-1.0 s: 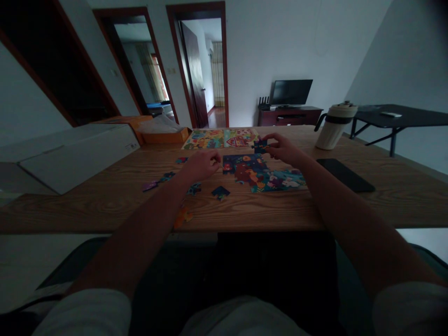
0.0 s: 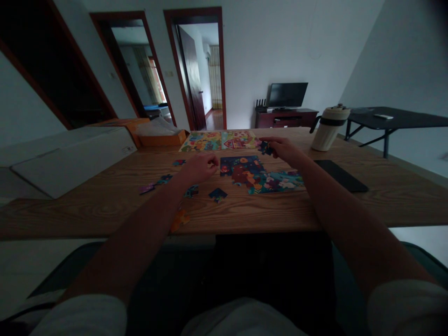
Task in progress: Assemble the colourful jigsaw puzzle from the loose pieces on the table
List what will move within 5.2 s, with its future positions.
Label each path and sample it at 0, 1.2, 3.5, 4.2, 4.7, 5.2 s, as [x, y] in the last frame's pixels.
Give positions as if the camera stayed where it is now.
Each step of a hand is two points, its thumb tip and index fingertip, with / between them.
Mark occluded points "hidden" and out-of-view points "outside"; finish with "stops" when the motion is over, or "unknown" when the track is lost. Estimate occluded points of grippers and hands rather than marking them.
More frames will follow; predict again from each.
dark blue patterned puzzle piece: [265, 147] [265, 153] [284, 158] stops
navy puzzle piece: [218, 194] [218, 194] [218, 194] [219, 194] [217, 192] [172, 174]
left hand: [215, 168]/[217, 167] [215, 168]/[218, 168] [195, 168]/[193, 158] [217, 202]/[219, 191] [217, 202]/[216, 189] [176, 180]/[176, 173]
right hand: [267, 144]/[259, 141] [261, 153]/[259, 152] [279, 163]/[279, 160] stops

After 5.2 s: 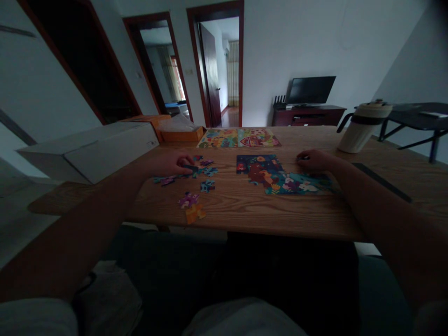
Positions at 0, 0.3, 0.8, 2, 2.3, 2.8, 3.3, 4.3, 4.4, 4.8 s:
navy puzzle piece: [190, 168] [176, 184] hidden [176, 183] stops
teal flower puzzle piece: [207, 186] [207, 186] [210, 186] [255, 190] [215, 188] stops
teal leaf puzzle piece: [209, 172] [209, 172] [209, 172] [209, 172] [209, 172] [213, 170] [227, 177] [250, 186] [249, 186] [230, 183]
left hand: [194, 173]/[194, 167] [185, 180]/[184, 178] [209, 195]/[207, 184] [254, 198]/[253, 184] [212, 188]/[213, 183] [213, 177]/[216, 169] [228, 184]/[230, 169] [252, 195]/[248, 186] [252, 195]/[250, 184] [233, 190]/[235, 173]

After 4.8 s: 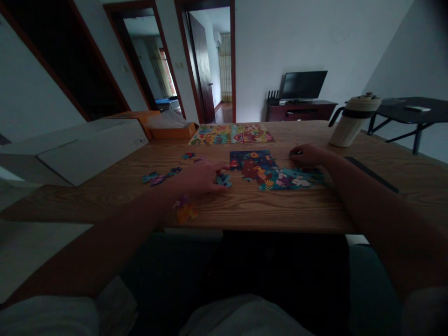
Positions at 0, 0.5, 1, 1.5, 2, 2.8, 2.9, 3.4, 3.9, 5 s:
dark blue patterned puzzle piece: [298, 152] [295, 151] [291, 161] [291, 161] [291, 161] [291, 161] [291, 161] [291, 161] [291, 161] hidden
teal leaf puzzle piece: [223, 180] [178, 183] [180, 186] stops
orange puzzle piece: [186, 213] [186, 213] [186, 213] [186, 213] [186, 213] [186, 213] [186, 213] [212, 215] hidden hidden
left hand: [227, 188]/[228, 170] [185, 189]/[184, 180] [136, 223]/[137, 218] [227, 268]/[218, 245] [222, 261]/[223, 244] [185, 247]/[192, 237] [183, 234]/[185, 219] [206, 224]/[209, 217] [242, 166]/[241, 164] [243, 163]/[237, 161]
right hand: [292, 158]/[290, 156] [287, 156]/[288, 150] [305, 173]/[299, 165] [317, 256]/[351, 238] [324, 258]/[336, 238] unknown

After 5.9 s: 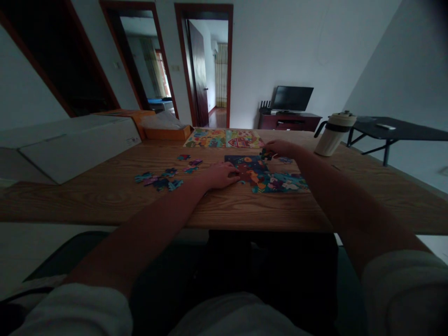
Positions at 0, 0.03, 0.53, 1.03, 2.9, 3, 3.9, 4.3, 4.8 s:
dark blue patterned puzzle piece: [267, 154] [267, 155] [265, 158] [266, 159] [264, 163] [264, 163] hidden hidden hidden
teal and pink puzzle piece: [143, 177] [143, 177] [143, 177] [143, 177] [145, 177] [154, 177] [231, 171] [229, 174] [229, 175]
dark teal puzzle piece: hidden hidden hidden hidden [283, 159] [282, 161] [275, 161] [269, 162] [269, 161]
left hand: [241, 178]/[242, 176] [241, 178]/[242, 176] [241, 179]/[241, 175] [240, 179]/[241, 175] [139, 184]/[137, 177] unknown
right hand: [264, 150]/[262, 153] [265, 151]/[263, 154] [263, 157]/[264, 156] [264, 159]/[264, 157] [286, 164]/[285, 160] [286, 164]/[285, 159] [280, 161]/[278, 158] [273, 165]/[267, 163] [275, 166]/[268, 164]

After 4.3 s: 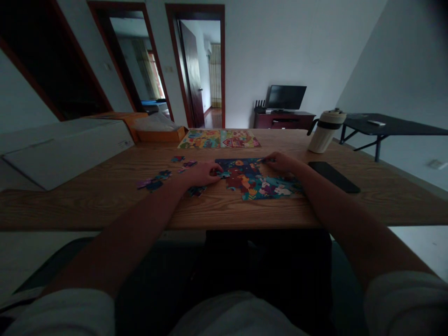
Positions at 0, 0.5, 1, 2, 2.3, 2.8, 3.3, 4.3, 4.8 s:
teal and pink puzzle piece: [223, 175] [223, 175] [221, 166] [253, 159] [266, 160] [265, 163] stops
left hand: [219, 178]/[222, 173] [219, 178]/[222, 173] [222, 171]/[227, 161] [229, 172]/[230, 163] [222, 172]/[223, 169] stops
right hand: [267, 164]/[262, 162] [269, 165]/[262, 163] [259, 156]/[255, 153] [251, 156]/[248, 155] [265, 156]/[261, 155] [262, 168]/[259, 163] [260, 170]/[259, 170] [264, 176]/[260, 169] [265, 177]/[261, 172]

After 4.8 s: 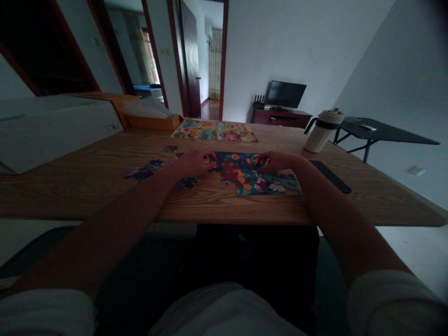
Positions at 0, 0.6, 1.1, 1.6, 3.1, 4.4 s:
teal leaf puzzle piece: hidden hidden hidden [162, 179] [167, 192] hidden
purple flower puzzle piece: hidden hidden hidden [161, 191] [167, 206] [271, 161]
left hand: [217, 164]/[216, 163] [216, 165]/[215, 164] [216, 164]/[215, 161] [164, 152]/[163, 148] [158, 216]/[169, 208] [234, 159]/[233, 156]
right hand: [260, 173]/[256, 168] [261, 173]/[256, 167] [260, 170]/[256, 166] [276, 152]/[275, 151] [275, 155]/[274, 154] [271, 163]/[269, 160]

